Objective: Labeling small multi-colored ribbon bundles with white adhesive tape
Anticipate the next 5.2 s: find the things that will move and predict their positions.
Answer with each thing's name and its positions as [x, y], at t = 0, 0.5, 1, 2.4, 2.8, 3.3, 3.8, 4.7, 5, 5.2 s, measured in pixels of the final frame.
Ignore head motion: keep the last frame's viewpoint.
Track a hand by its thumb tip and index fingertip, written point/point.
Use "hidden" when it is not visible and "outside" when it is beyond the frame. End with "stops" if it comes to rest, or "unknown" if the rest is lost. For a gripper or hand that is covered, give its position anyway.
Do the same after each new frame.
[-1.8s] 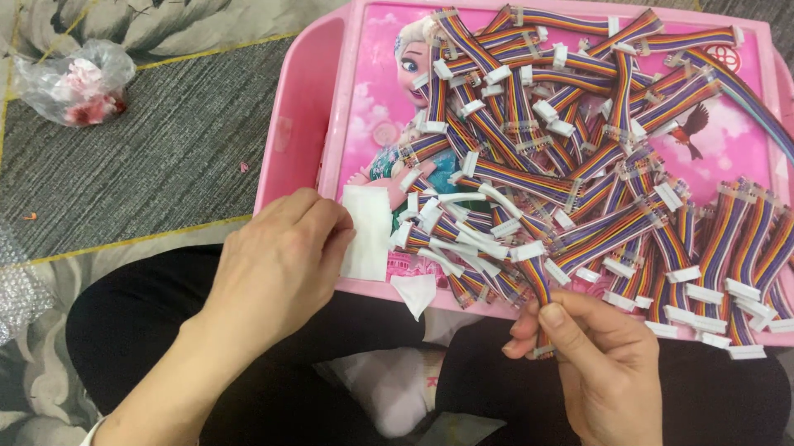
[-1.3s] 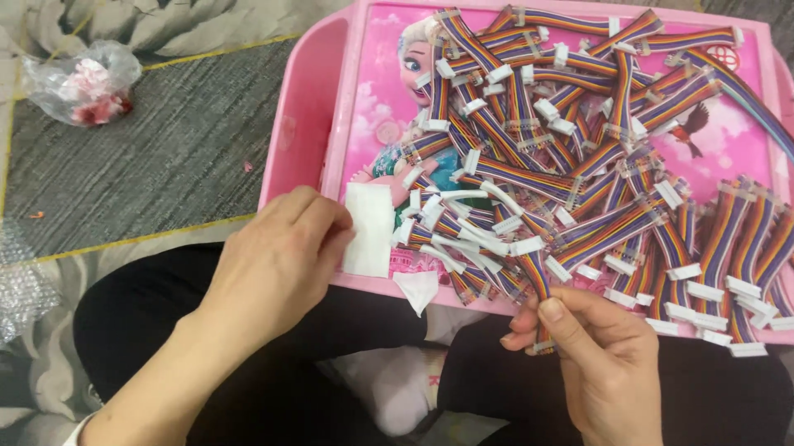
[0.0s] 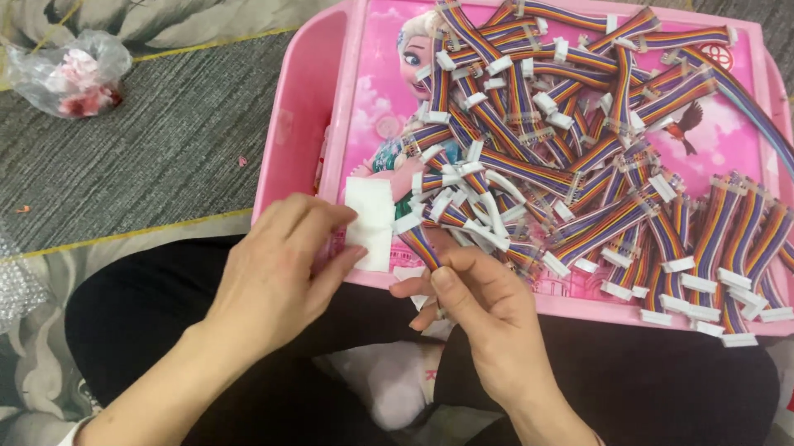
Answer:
rainbow ribbon cable: [433, 263] [444, 264] [441, 292] [419, 319] [420, 364] [449, 356] [466, 352] [453, 389] [448, 379] [445, 365]
white tape piece: [368, 235] [385, 326] [396, 321] [434, 342] [434, 339] [441, 354] [458, 352] [452, 389] [444, 379] [443, 365]
left hand: [352, 255]/[344, 220] [384, 347]/[369, 323] [391, 341]/[388, 303] [436, 324]/[435, 322] [385, 365]/[424, 329] [401, 334]/[405, 329] [419, 345]/[423, 333] [437, 421]/[441, 408] [421, 396]/[421, 380] [437, 372]/[433, 366]
right hand: [441, 277]/[432, 270] [454, 279]/[443, 274] [456, 308]/[433, 301] [444, 361]/[443, 341] [440, 397]/[452, 386] [462, 384]/[481, 381] [486, 362]/[495, 353] [464, 408]/[452, 392] [467, 405]/[459, 382] [466, 390]/[459, 377]

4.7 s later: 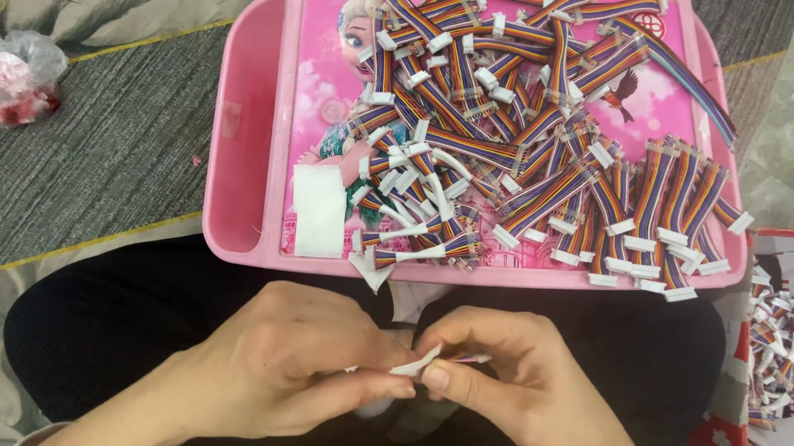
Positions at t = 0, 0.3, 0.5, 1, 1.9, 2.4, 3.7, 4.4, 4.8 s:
rainbow ribbon cable: [418, 364] [413, 355] [409, 341] [420, 357] [415, 206] stops
rainbow ribbon cable: [546, 203] [546, 203] [546, 203] [546, 203] [431, 313] [389, 374] [456, 263] stops
white tape piece: [416, 363] [408, 355] [405, 340] [419, 357] [414, 206] stops
left hand: [396, 391]/[399, 378] [382, 371]/[380, 355] [397, 346]/[393, 340] [396, 365]/[414, 335] [420, 312]/[441, 269] [389, 401]/[396, 382] [290, 214]/[280, 199] [305, 216]/[297, 208] [305, 341]/[305, 328]
right hand: [429, 380]/[416, 366] [432, 377]/[422, 356] [428, 362]/[421, 350] [432, 363]/[434, 362] [440, 334]/[430, 311] [400, 402]/[388, 411] [465, 283]/[449, 270] stops

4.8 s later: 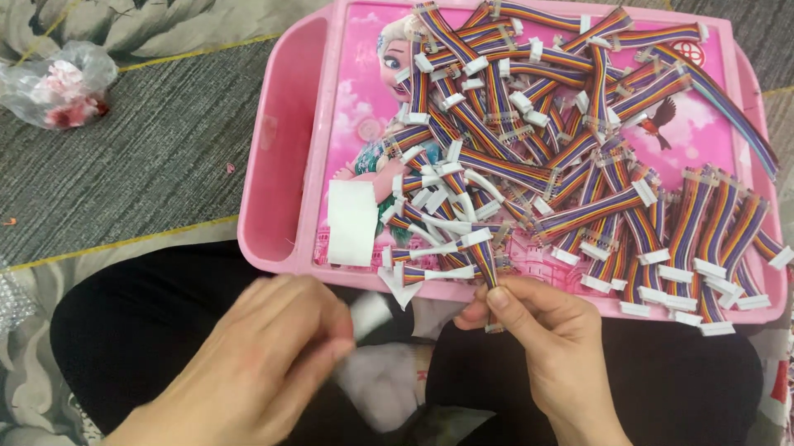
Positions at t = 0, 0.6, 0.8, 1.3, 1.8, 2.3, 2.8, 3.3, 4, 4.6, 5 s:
rainbow ribbon cable: [490, 280] [467, 314] [442, 323] [422, 324] [414, 347] [439, 385] [427, 381] [414, 378] [429, 385] [464, 182] [453, 176]
rainbow ribbon cable: [589, 212] [589, 212] [589, 212] [589, 212] [589, 212] [589, 212] [589, 212] [589, 212] [589, 212] [589, 212] [557, 222]
white tape piece: [368, 315] [411, 356] [424, 359] [409, 341] [409, 347] [425, 371] [424, 381] [410, 378] [426, 385] [462, 182] [453, 176]
left hand: [340, 353]/[341, 340] [396, 367]/[402, 365] [434, 367]/[427, 367] [426, 349]/[415, 349] [416, 313]/[413, 315] [418, 406]/[406, 395] [411, 395]/[414, 388] [410, 390]/[407, 376] [430, 383]/[426, 374] [425, 212]/[446, 174] [465, 292]/[472, 274]
right hand: [496, 298]/[482, 283] [476, 337]/[455, 332] [454, 353]/[446, 325] [444, 359]/[421, 333] [441, 380]/[443, 366] [447, 403]/[470, 394] [452, 401]/[443, 389] [441, 385]/[438, 368] [451, 384]/[447, 375] [635, 195]/[643, 186] [594, 203]/[616, 192]

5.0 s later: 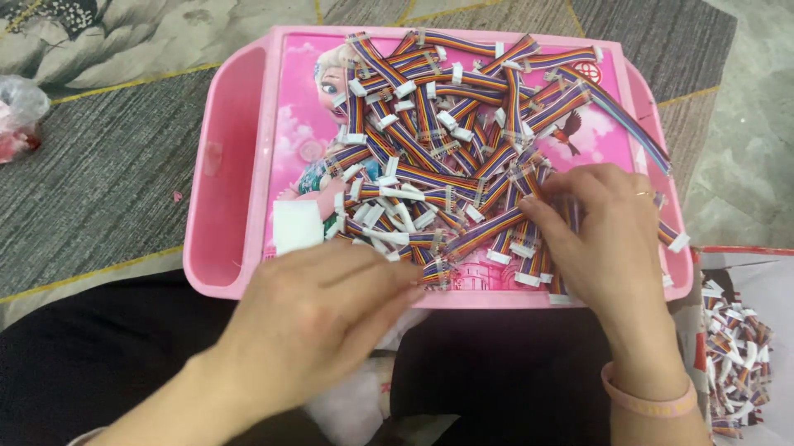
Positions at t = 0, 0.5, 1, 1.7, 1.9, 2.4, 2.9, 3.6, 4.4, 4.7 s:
rainbow ribbon cable: [491, 227] [507, 226] [461, 358] [372, 386] [363, 390] [437, 282] [426, 284] [425, 283] [406, 337] [392, 329]
white tape piece: hidden hidden hidden hidden hidden hidden hidden [294, 221] [357, 365] [374, 350]
left hand: [407, 295]/[413, 278] [434, 309]/[438, 296] [451, 325]/[487, 252] [361, 391]/[377, 366] [360, 407]/[353, 399] [268, 238]/[264, 230] [293, 251]/[279, 243] [283, 249]/[266, 224] [360, 381]/[346, 244] [370, 366]/[382, 360]
right hand: [528, 209]/[547, 198] [552, 221]/[555, 213] [484, 311]/[489, 300] [385, 408]/[377, 423] [375, 424]/[363, 431] [451, 298]/[429, 305] [436, 301]/[418, 294] [431, 301]/[417, 291] [414, 346]/[394, 356] [407, 346]/[389, 325]

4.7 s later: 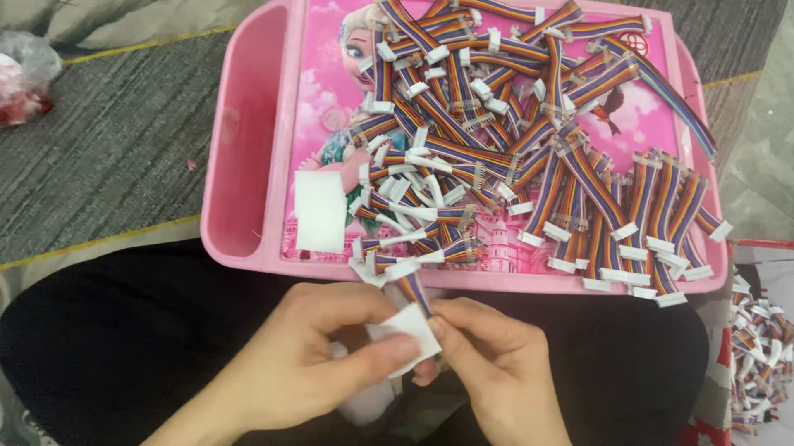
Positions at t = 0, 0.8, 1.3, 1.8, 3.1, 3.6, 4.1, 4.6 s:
rainbow ribbon cable: [424, 316] [406, 329] [423, 365] [424, 377] [461, 189] [450, 190] stops
rainbow ribbon cable: [592, 185] [592, 185] [592, 185] [592, 185] [596, 173] [616, 209] [466, 318] [434, 312]
white tape piece: [406, 338] [408, 338] [421, 345] [424, 377] [465, 191] [450, 190] stops
left hand: [400, 354]/[412, 348] [414, 304]/[419, 286] [401, 382]/[385, 385] [416, 405]/[410, 390] [441, 189]/[453, 164] [503, 291]/[510, 187] [436, 285]/[463, 244] [425, 328]/[453, 320]
right hand: [435, 333]/[415, 310] [421, 359]/[418, 348] [437, 387]/[454, 385] [446, 386]/[442, 377] [607, 204]/[625, 178] [593, 234]/[668, 148] [490, 296]/[439, 292] [445, 332]/[428, 370]

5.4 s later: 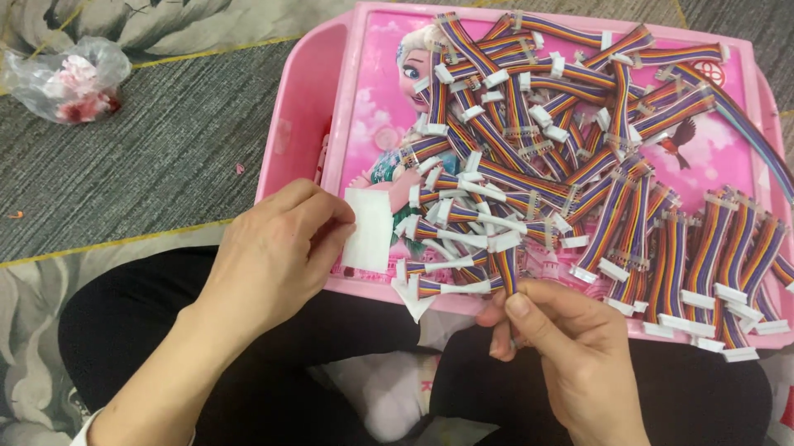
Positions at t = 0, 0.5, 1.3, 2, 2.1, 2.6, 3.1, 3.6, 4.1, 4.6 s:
rainbow ribbon cable: [509, 287] [507, 288] [504, 288] [507, 286] [511, 287] [485, 340] [496, 364] [524, 386] [509, 360] [486, 329]
white tape piece: hidden hidden hidden [366, 301] [384, 354] [415, 383] [433, 391] [433, 388] [436, 366] [448, 372]
left hand: [342, 236]/[338, 224] [351, 221]/[343, 212] [355, 241]/[343, 233] [344, 335]/[345, 323] [358, 390]/[344, 364] [414, 396]/[441, 276] [431, 424]/[489, 405] [392, 380]/[409, 286] [422, 370]/[399, 246] [429, 377]/[440, 374]
right hand: [521, 309]/[502, 287] [515, 306]/[500, 284] [512, 305]/[497, 281] [512, 299]/[501, 278] [519, 300]/[501, 285] [487, 342]/[445, 323] [465, 379]/[445, 364] [471, 413]/[477, 404] [504, 355]/[453, 360] [492, 348]/[474, 322]

